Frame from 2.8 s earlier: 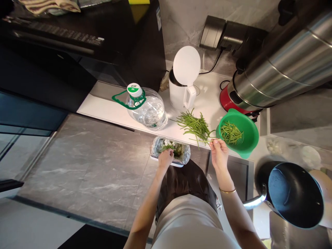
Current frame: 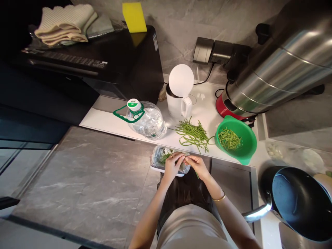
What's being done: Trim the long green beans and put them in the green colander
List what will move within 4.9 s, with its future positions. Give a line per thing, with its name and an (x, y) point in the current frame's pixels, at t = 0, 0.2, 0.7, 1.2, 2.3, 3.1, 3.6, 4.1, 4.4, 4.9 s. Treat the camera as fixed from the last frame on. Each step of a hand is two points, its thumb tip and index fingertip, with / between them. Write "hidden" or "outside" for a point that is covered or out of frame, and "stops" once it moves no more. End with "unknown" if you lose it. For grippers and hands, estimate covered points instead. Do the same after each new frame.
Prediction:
long green bean: (190, 163) (187, 160) (189, 159) (193, 165) (188, 159) (207, 146) (190, 163) (186, 157) (189, 156) (202, 147)
left hand: (183, 157)/(185, 156) (181, 156)/(182, 154) (185, 157)/(185, 156) (181, 155)/(183, 154) (182, 159)/(183, 158) (172, 162)/(173, 163) (180, 157)/(182, 159) (185, 156)/(186, 158) (186, 156)/(187, 158) (175, 157)/(176, 158)
right hand: (186, 159)/(184, 158) (187, 160)/(185, 159) (187, 157)/(186, 156) (186, 156)/(185, 157) (187, 160)/(184, 159) (219, 140)/(216, 140) (191, 155)/(192, 153) (190, 159)/(186, 154) (192, 158)/(188, 157) (204, 147)/(204, 146)

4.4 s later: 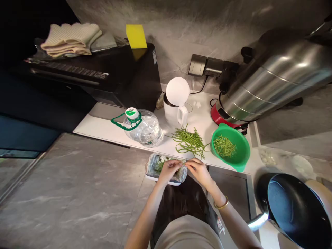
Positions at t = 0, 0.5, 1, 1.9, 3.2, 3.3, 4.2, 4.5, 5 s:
long green bean: (185, 163) (198, 154) (204, 155) (194, 158) (194, 164) (193, 165) (169, 164) (180, 164) (187, 168)
left hand: (182, 164)/(183, 166) (171, 165)/(172, 166) (166, 166)/(167, 166) (185, 169)/(187, 168) (173, 169)/(176, 167) (180, 171)/(183, 167) (166, 177)/(168, 171) (177, 174)/(181, 169) (183, 170)/(185, 171)
right hand: (188, 165)/(184, 164) (200, 155)/(200, 153) (208, 155)/(208, 153) (191, 163)/(189, 158) (197, 163)/(195, 162) (196, 164)/(194, 162) (170, 163)/(167, 160) (181, 162)/(179, 158) (188, 170)/(185, 168)

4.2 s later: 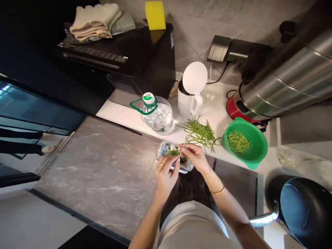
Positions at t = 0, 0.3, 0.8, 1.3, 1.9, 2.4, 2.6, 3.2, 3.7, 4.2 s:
long green bean: (181, 150) (191, 152) (197, 157) (246, 144) hidden hidden hidden hidden hidden hidden
long green bean: hidden hidden hidden hidden hidden (193, 136) (193, 136) (199, 142) (194, 156) (191, 161)
left hand: (177, 161)/(180, 157) (188, 161)/(192, 156) (193, 159)/(195, 160) (170, 153)/(169, 154) (183, 157)/(181, 152) (179, 154)/(179, 152) (177, 153)/(178, 150) (188, 147)/(189, 143) (190, 155)/(191, 151) (191, 160)/(192, 162)
right hand: (182, 150)/(179, 146) (192, 150)/(190, 146) (198, 159)/(195, 157) (244, 150)/(240, 147) (204, 126)/(204, 123) (195, 130)/(195, 131) (196, 131)/(195, 132) (204, 146)/(202, 142) (198, 159)/(194, 159) (193, 162)/(191, 166)

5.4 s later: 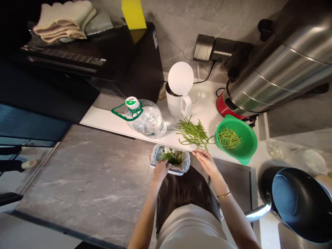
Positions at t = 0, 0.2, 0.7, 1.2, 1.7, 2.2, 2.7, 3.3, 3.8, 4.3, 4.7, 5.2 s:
long green bean: (196, 153) (191, 161) (187, 164) (199, 155) (194, 155) (187, 164) (188, 160) (193, 155) (187, 158) (194, 154) (210, 152) hidden
left hand: (169, 163)/(169, 161) (179, 159)/(180, 157) (186, 162)/(186, 166) (175, 159)/(176, 161) (179, 157)/(180, 157) (186, 164)/(187, 164) (180, 161)/(181, 162) (176, 157)/(178, 156) (185, 159)/(186, 160) (177, 157)/(177, 159) (169, 161)/(169, 162) (178, 162)/(179, 157)
right hand: (197, 154)/(198, 150) (191, 157)/(191, 156) (189, 166)/(185, 164) (208, 151)/(206, 150) (195, 157)/(195, 155) (190, 166)/(186, 164) (191, 163)/(190, 161) (194, 157)/(194, 152) (191, 161)/(186, 158) (200, 153)/(199, 152) (220, 147)/(219, 147) (197, 148)/(196, 145)

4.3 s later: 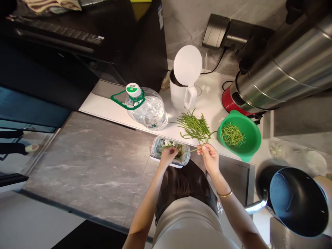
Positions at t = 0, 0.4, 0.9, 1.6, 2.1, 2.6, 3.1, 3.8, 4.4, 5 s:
long green bean: (197, 149) (212, 147) hidden hidden hidden hidden hidden hidden hidden hidden
long green bean: hidden hidden (199, 140) (194, 140) (194, 151) (194, 149) (198, 164) (205, 151) (204, 146) (192, 151)
left hand: (177, 151)/(178, 152) (169, 154)/(169, 155) (179, 155)/(180, 150) (182, 138)/(184, 136) (193, 151)/(195, 149) (192, 150)/(194, 147) (190, 152)/(192, 150) (190, 164)/(193, 165) (169, 156)/(171, 156) (188, 160)/(188, 160)
right hand: (203, 148)/(201, 146) (224, 143)/(223, 143) (199, 143)/(198, 140) (200, 150)/(198, 146) (196, 156)/(192, 155) (193, 150)/(191, 150) (192, 156)/(190, 155) (213, 141)/(211, 140) (208, 148)/(207, 145) (191, 160)/(186, 156)

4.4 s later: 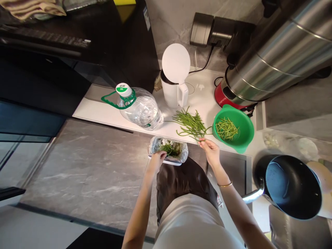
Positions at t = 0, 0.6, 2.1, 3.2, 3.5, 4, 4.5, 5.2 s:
long green bean: (199, 141) (187, 146) (187, 148) (187, 153) (194, 148) (196, 142) (193, 152) (212, 148)
left hand: (166, 154)/(168, 154) (184, 156)/(184, 156) (186, 150)/(187, 147) (185, 153)/(186, 154) (175, 150)/(175, 152) (174, 151)/(177, 147) (188, 157)/(191, 157) (168, 152)/(168, 153)
right hand: (202, 143)/(202, 140) (187, 156)/(182, 152) (190, 152)/(189, 148) (187, 154)/(188, 154) (199, 145)/(199, 144) (202, 143)/(202, 141) (195, 147)/(192, 144) (215, 143)/(211, 138)

